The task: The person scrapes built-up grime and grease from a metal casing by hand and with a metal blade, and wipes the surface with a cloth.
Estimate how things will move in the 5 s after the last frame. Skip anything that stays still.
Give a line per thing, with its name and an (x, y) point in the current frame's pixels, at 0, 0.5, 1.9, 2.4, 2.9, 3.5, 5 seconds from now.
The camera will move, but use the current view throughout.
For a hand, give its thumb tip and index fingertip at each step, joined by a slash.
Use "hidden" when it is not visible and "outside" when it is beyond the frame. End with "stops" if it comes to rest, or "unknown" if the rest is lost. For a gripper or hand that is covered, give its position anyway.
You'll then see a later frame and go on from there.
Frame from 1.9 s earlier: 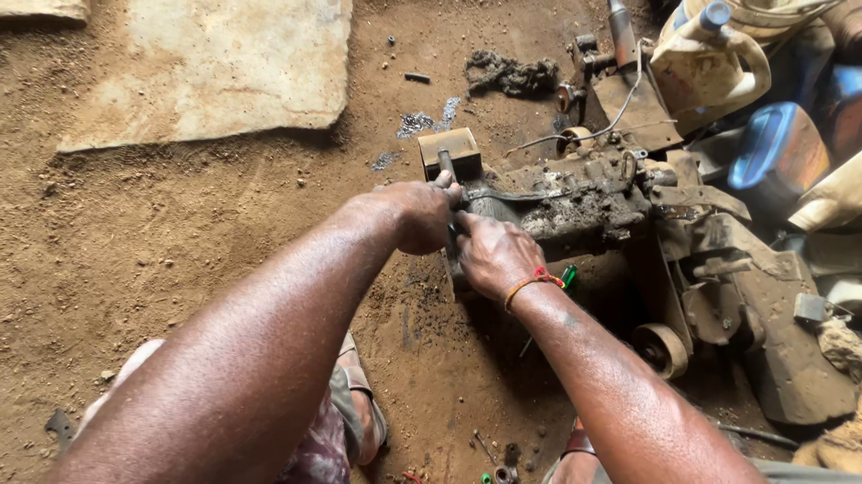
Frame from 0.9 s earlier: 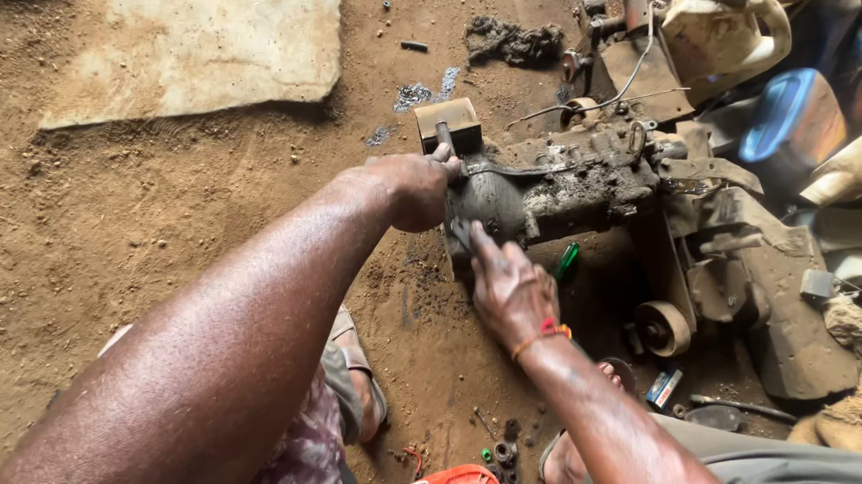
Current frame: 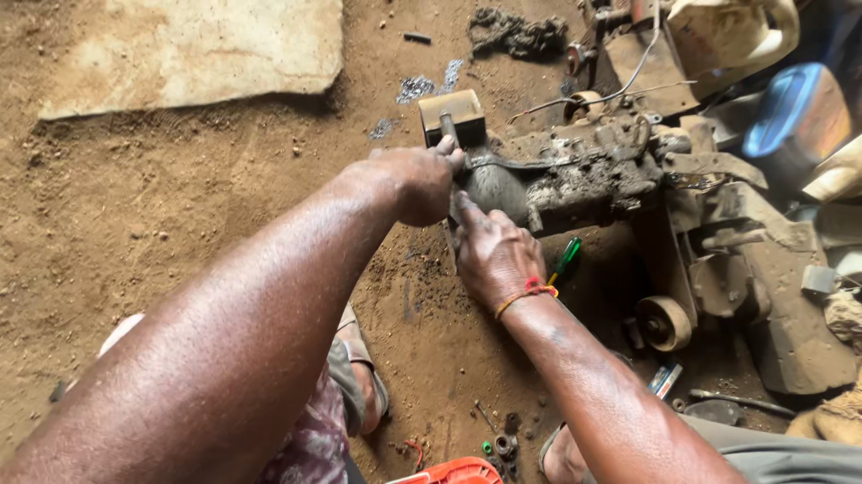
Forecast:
long flat metal blade: (457, 215) (591, 315) (576, 302) (521, 233) (505, 228) (482, 190) (505, 232)
left hand: (432, 197)/(462, 151) (424, 200)/(463, 152) (421, 185)/(465, 158) (420, 190)/(462, 156) (422, 195)/(464, 168) (424, 194)/(464, 154) (408, 190)/(460, 155)
right hand: (468, 225)/(460, 188) (492, 225)/(482, 196) (466, 211)/(469, 200) (525, 256)/(528, 211) (512, 249)/(510, 212) (498, 212)/(491, 190) (515, 256)/(515, 226)

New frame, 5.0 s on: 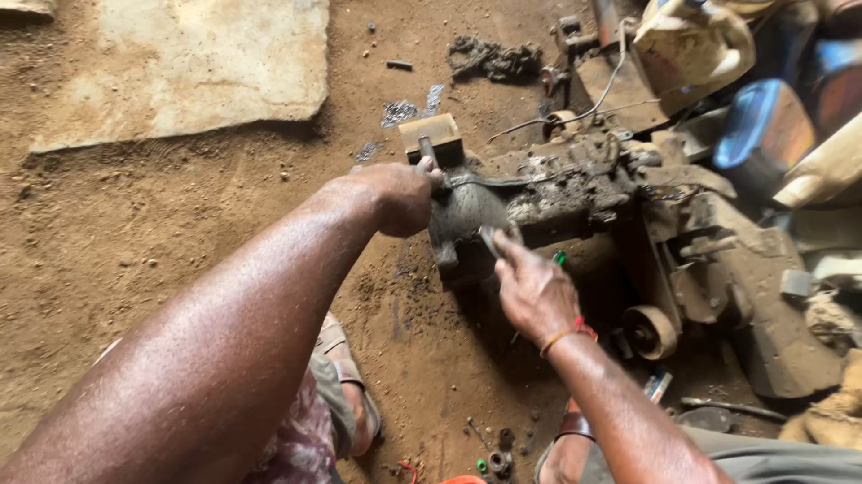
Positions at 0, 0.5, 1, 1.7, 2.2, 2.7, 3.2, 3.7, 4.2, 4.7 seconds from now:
long flat metal blade: (489, 242) (484, 209) (477, 212) (471, 201) (477, 197) (496, 232) (488, 225) (566, 342) (555, 356) (542, 333)
left hand: (393, 205)/(443, 170) (403, 204)/(441, 168) (406, 208)/(441, 167) (415, 205)/(442, 172) (415, 211)/(444, 176) (413, 219)/(450, 175) (408, 210)/(438, 169) (409, 215)/(439, 168) (398, 218)/(440, 168) (401, 211)/(444, 167)
right hand: (500, 265)/(499, 236) (495, 229)/(491, 202) (493, 229)/(484, 206) (490, 221)/(481, 203) (481, 210)/(483, 189) (510, 250)/(502, 228) (495, 239)/(490, 220) (493, 230)/(489, 209) (495, 242)/(494, 220) (514, 252)/(519, 243)

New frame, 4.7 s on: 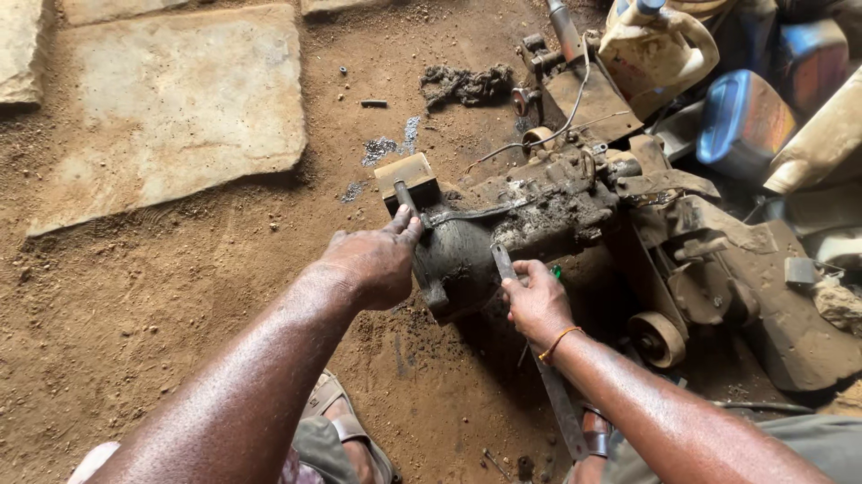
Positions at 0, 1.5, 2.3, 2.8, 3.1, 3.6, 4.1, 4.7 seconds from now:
long flat metal blade: (543, 360) (538, 342) (510, 329) (522, 319) (508, 333) (518, 343) (542, 352) (508, 331)
right hand: (504, 281)/(509, 270) (488, 256)/(490, 235) (479, 249)/(485, 220) (485, 241)/(485, 208) (463, 248)/(464, 222) (470, 240)/(463, 212) (466, 239)/(453, 211) (481, 254)/(478, 216)

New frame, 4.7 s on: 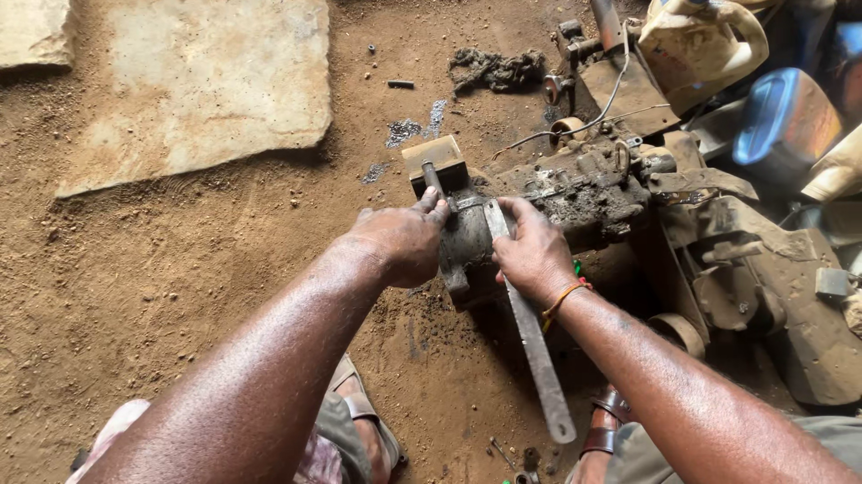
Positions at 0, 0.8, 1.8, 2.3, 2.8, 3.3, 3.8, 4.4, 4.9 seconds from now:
long flat metal blade: (527, 323) (518, 333) (545, 371) (558, 367) (564, 366) (578, 378) (568, 383) (583, 404) (447, 231)
right hand: (505, 243)/(503, 205) (492, 243)/(481, 212) (485, 253)/(468, 216) (500, 247)/(486, 209) (506, 248)/(494, 210) (502, 261)/(486, 225) (491, 265)/(472, 224) (485, 261)/(465, 225) (463, 243)/(456, 221)

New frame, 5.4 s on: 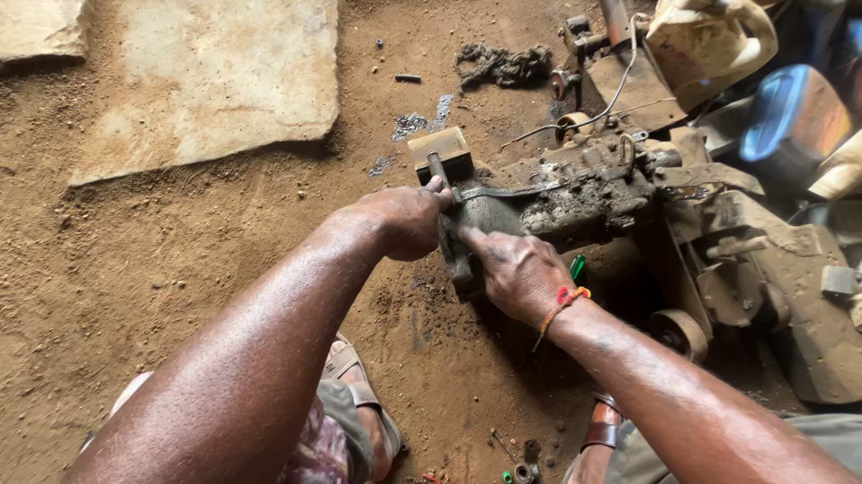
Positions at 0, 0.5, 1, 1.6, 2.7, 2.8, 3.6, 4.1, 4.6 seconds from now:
long flat metal blade: (451, 229) (449, 243) (454, 212) (606, 298) (465, 275) (463, 275) (452, 257) (447, 239) (445, 223)
left hand: (416, 228)/(450, 189) (407, 232)/(451, 189) (408, 229)/(455, 188) (408, 227)/(453, 186) (408, 218)/(457, 186) (410, 220)/(455, 188) (425, 225)/(441, 204) (424, 218)/(457, 204) (415, 214)/(451, 202)
right hand: (494, 254)/(465, 230) (503, 261)/(466, 240) (496, 229)/(464, 207) (507, 254)/(465, 226) (489, 304)/(475, 272) (490, 303)/(474, 270) (472, 282)/(456, 259) (467, 263)/(456, 233) (472, 246)/(451, 216)

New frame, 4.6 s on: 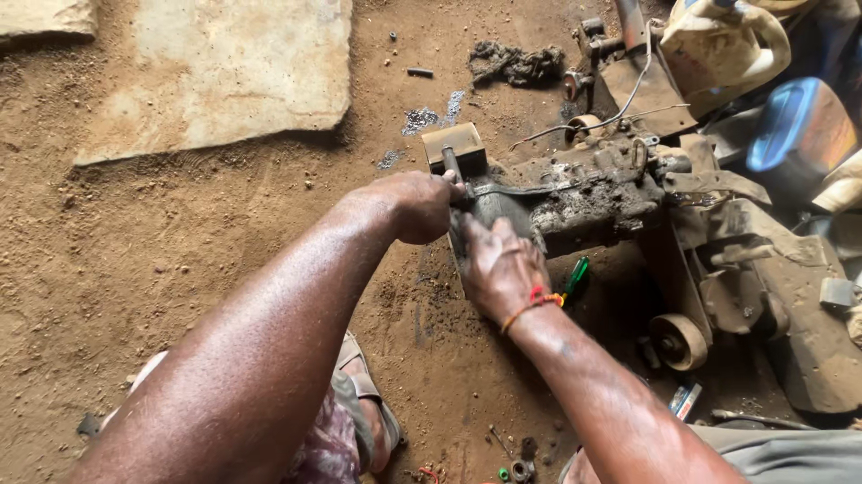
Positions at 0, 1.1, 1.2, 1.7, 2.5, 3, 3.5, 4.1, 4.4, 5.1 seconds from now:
long flat metal blade: (458, 221) (456, 229) (459, 218) (458, 221) (472, 262) (588, 326) (469, 244) (551, 365) (463, 227) (511, 350)
left hand: (430, 211)/(464, 200) (426, 212)/(469, 198) (435, 211)/(462, 205) (429, 214)/(454, 201) (430, 207)/(469, 199) (424, 207)/(459, 197) (437, 207)/(445, 206) (430, 211)/(458, 200) (439, 213)/(458, 203) (425, 206)/(457, 195)
right hand: (484, 244)/(464, 214) (480, 255)/(463, 232) (473, 241)/(458, 220) (480, 242)/(463, 212) (505, 291)/(478, 256) (486, 236)/(474, 222) (464, 245)/(459, 227) (471, 232)/(462, 221) (450, 226)/(453, 211) (484, 247)/(486, 235)

